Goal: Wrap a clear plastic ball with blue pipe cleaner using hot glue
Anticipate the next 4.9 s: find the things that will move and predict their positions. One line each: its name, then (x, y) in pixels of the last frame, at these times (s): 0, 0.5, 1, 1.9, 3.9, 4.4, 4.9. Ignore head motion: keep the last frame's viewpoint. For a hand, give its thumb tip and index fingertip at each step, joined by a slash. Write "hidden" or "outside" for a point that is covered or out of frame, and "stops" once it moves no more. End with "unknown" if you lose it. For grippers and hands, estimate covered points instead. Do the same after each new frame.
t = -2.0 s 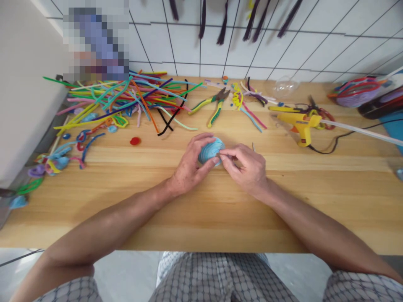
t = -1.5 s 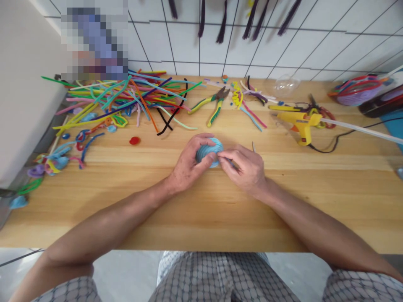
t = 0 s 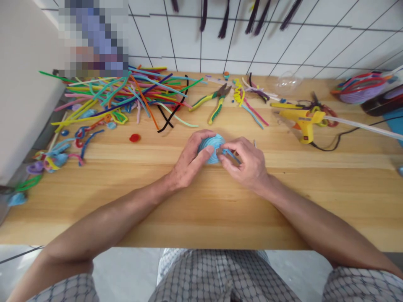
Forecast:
left hand: (213, 150)/(216, 137) (216, 154)/(214, 137) (218, 152)/(215, 137) (218, 150)/(213, 134) (224, 158)/(217, 142) unknown

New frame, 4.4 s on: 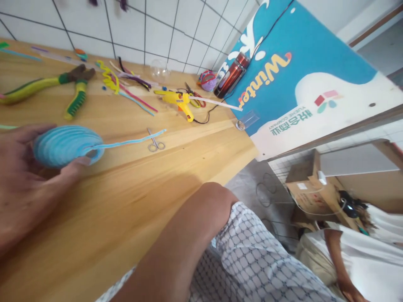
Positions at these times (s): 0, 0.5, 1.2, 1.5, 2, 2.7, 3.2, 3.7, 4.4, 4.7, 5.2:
yellow hot glue gun: (179, 102) (179, 102) (173, 87) (141, 108) (142, 119) (141, 121) (145, 123) stops

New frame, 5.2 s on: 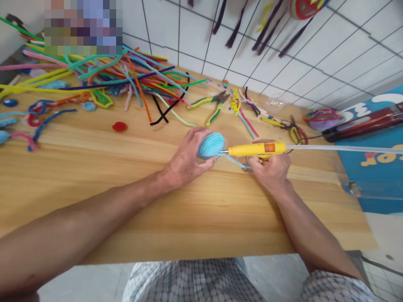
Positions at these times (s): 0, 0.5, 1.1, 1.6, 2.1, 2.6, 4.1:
yellow hot glue gun: (259, 150) (259, 149) (266, 146) (297, 134) (303, 141) stops
right hand: (254, 156)/(250, 149) (255, 156)/(250, 146) (255, 151)/(254, 151) (289, 141)/(293, 138) (278, 158)/(284, 147) (221, 150)/(221, 152) (220, 151)/(222, 153)

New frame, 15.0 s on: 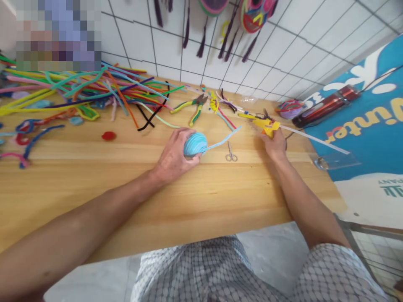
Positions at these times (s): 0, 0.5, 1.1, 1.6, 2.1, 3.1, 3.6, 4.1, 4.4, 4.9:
yellow hot glue gun: (268, 128) (240, 134) (232, 141) (232, 144) (233, 144) (235, 143) (235, 142) (238, 146) stops
right hand: (261, 133)/(267, 132) (229, 143)/(237, 143) (221, 149)/(231, 150) (223, 151)/(232, 153) (225, 152)/(233, 155) (228, 153)/(232, 154) (228, 152)/(235, 155) (232, 154)/(235, 153) (233, 152)/(233, 148) (233, 151)/(233, 148)

